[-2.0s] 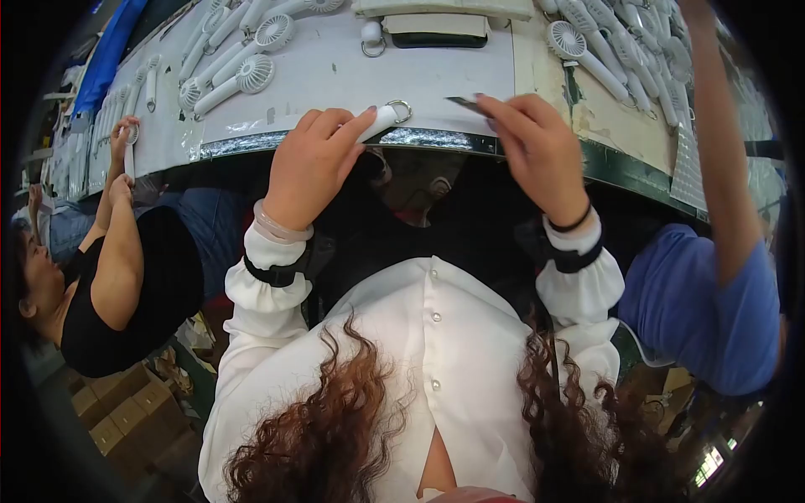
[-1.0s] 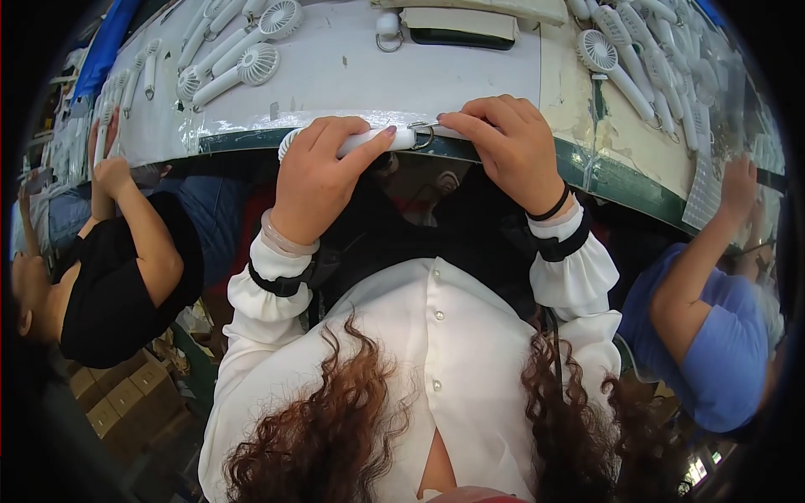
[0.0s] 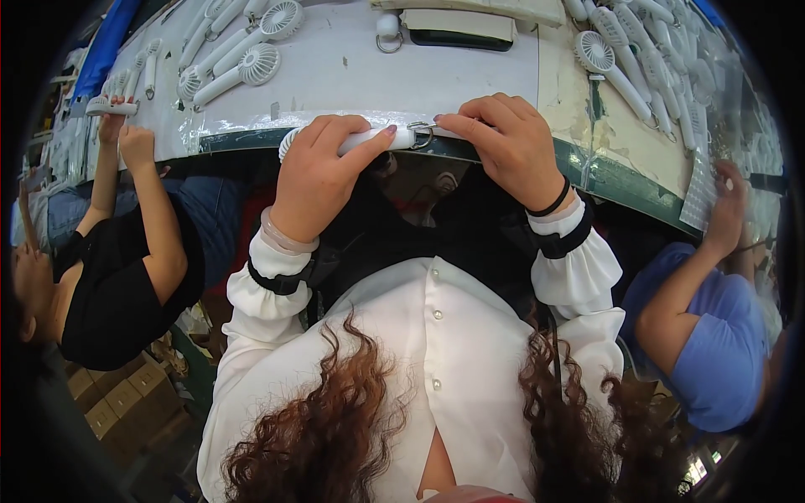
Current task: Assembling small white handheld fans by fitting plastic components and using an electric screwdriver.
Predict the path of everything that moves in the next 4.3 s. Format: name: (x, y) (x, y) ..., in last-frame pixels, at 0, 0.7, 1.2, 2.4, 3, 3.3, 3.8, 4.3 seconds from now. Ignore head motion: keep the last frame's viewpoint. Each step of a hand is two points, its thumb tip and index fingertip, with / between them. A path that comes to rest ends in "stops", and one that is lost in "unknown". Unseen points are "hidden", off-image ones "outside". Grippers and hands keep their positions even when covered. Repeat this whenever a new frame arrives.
white handheld fan with key ring: (348, 142) (349, 141) (374, 132) (384, 140) (381, 139) (386, 140) (375, 151) (377, 153)
metal tweezers: (438, 124) (441, 123) (452, 113) (457, 83) (446, 88) (443, 79) (447, 88) (438, 105)
left hand: (359, 153)/(389, 132) (364, 152)/(389, 132) (370, 140)/(386, 110) (399, 96)/(404, 84) (401, 97)/(407, 94) (409, 106)/(413, 90) (397, 114)/(393, 66) (396, 120)/(389, 70)
right hand: (475, 129)/(446, 116) (475, 129)/(452, 115) (444, 110)/(436, 89) (473, 91)/(462, 70) (466, 100)/(451, 76) (453, 87)/(446, 66) (461, 98)/(450, 78) (463, 115)/(441, 94)

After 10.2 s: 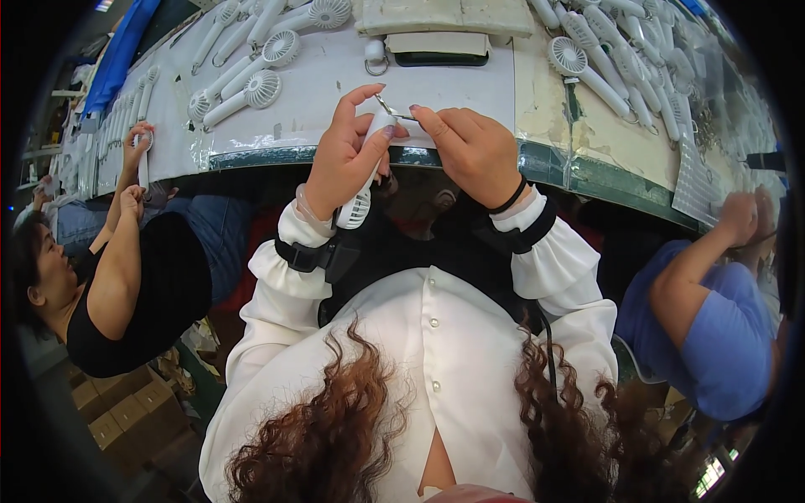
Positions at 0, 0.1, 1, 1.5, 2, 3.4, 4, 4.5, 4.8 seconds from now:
white handheld fan with key ring: (367, 170) (368, 169) (366, 170) (366, 169) (367, 168) (366, 168) (367, 168) (376, 191) (376, 188)
metal tweezers: (419, 121) (420, 120) (419, 121) (419, 119) (419, 119) (419, 118) (419, 119) (431, 128) (441, 110)
left hand: (387, 134)/(380, 91) (387, 134)/(381, 91) (385, 133)/(381, 90) (386, 134)/(385, 92) (385, 131)/(382, 91) (386, 130)/(384, 91) (388, 134)/(389, 92) (388, 138)/(400, 100) (381, 131)/(413, 111)
right hand: (442, 131)/(418, 110) (445, 132)/(418, 109) (438, 127)/(421, 108) (445, 135)/(418, 108) (443, 130)/(421, 106) (435, 125)/(415, 107) (432, 126)/(414, 104) (424, 128)/(407, 105) (421, 116)/(404, 99)

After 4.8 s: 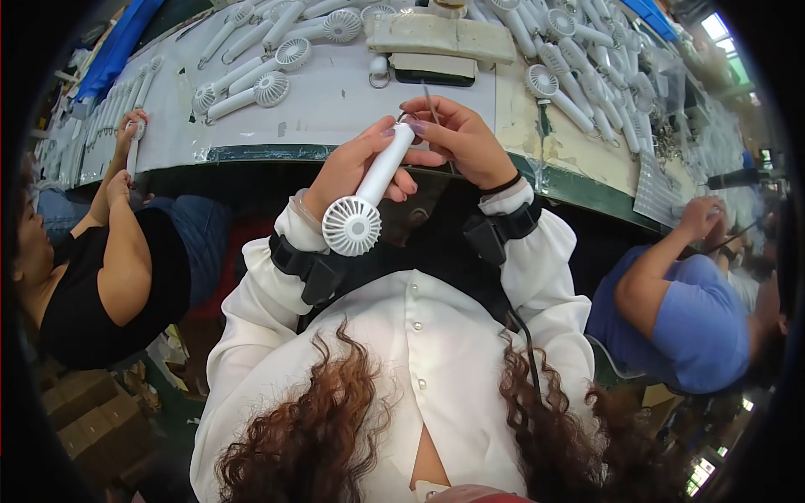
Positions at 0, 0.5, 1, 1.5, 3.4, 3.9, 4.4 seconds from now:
white handheld fan with key ring: (374, 186) (366, 145) (378, 80) (408, 72) (412, 75) (414, 78) (426, 84)
metal tweezers: (436, 121) (442, 100) (455, 93) (491, 113) stops
left hand: (385, 134)/(411, 121) (356, 126)/(395, 103) (401, 98)/(386, 98) (434, 103)/(400, 96) (436, 108)/(400, 105) (435, 109)/(399, 103) (436, 114)/(406, 98)
right hand: (420, 125)/(404, 110) (417, 105)/(411, 102) (432, 99)/(428, 90) (491, 96)/(478, 77) stops

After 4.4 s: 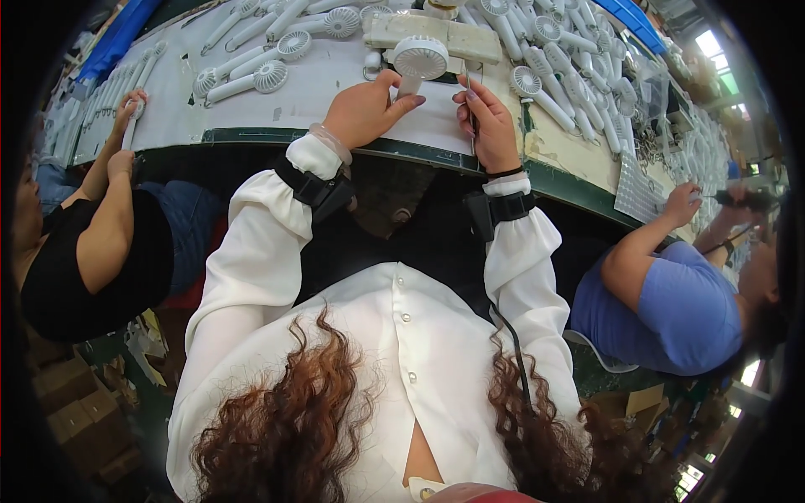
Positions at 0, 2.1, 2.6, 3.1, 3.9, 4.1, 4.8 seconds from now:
white handheld fan with key ring: (413, 75) (417, 76) (418, 79) (418, 79) (192, 58) (177, 71) (186, 62)
left hand: (420, 103)/(392, 89) (420, 106)/(399, 95) (401, 130)/(378, 94) (390, 144)/(370, 110) (195, 86)/(188, 75) (173, 85)/(164, 74) (221, 63)/(215, 64)

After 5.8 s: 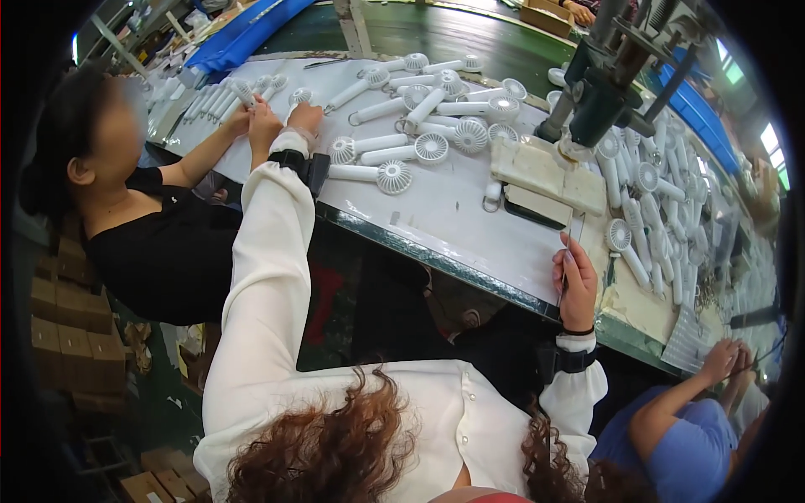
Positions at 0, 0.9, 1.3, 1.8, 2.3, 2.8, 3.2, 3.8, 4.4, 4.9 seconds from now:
metal tweezers: (565, 267) (564, 264) (557, 252) (554, 243) (566, 236) stops
white handheld fan with key ring: (371, 175) (381, 191) (464, 202) (530, 208) (531, 227) (529, 226) (534, 234) (532, 230) (530, 233) (536, 224)
left hand: (322, 121)/(316, 111) (380, 197)/(381, 176) (459, 212)/(461, 198) (529, 200)/(539, 195) (529, 236)/(537, 228) (524, 245)/(540, 224) (527, 250)/(542, 228) (527, 249)/(536, 234) (524, 253)/(535, 231) (527, 238)/(531, 223)
right hand: (569, 258)/(564, 237) (566, 251)/(560, 228) (552, 253)/(552, 228) (528, 259)/(544, 230) (548, 245)/(557, 224) stops

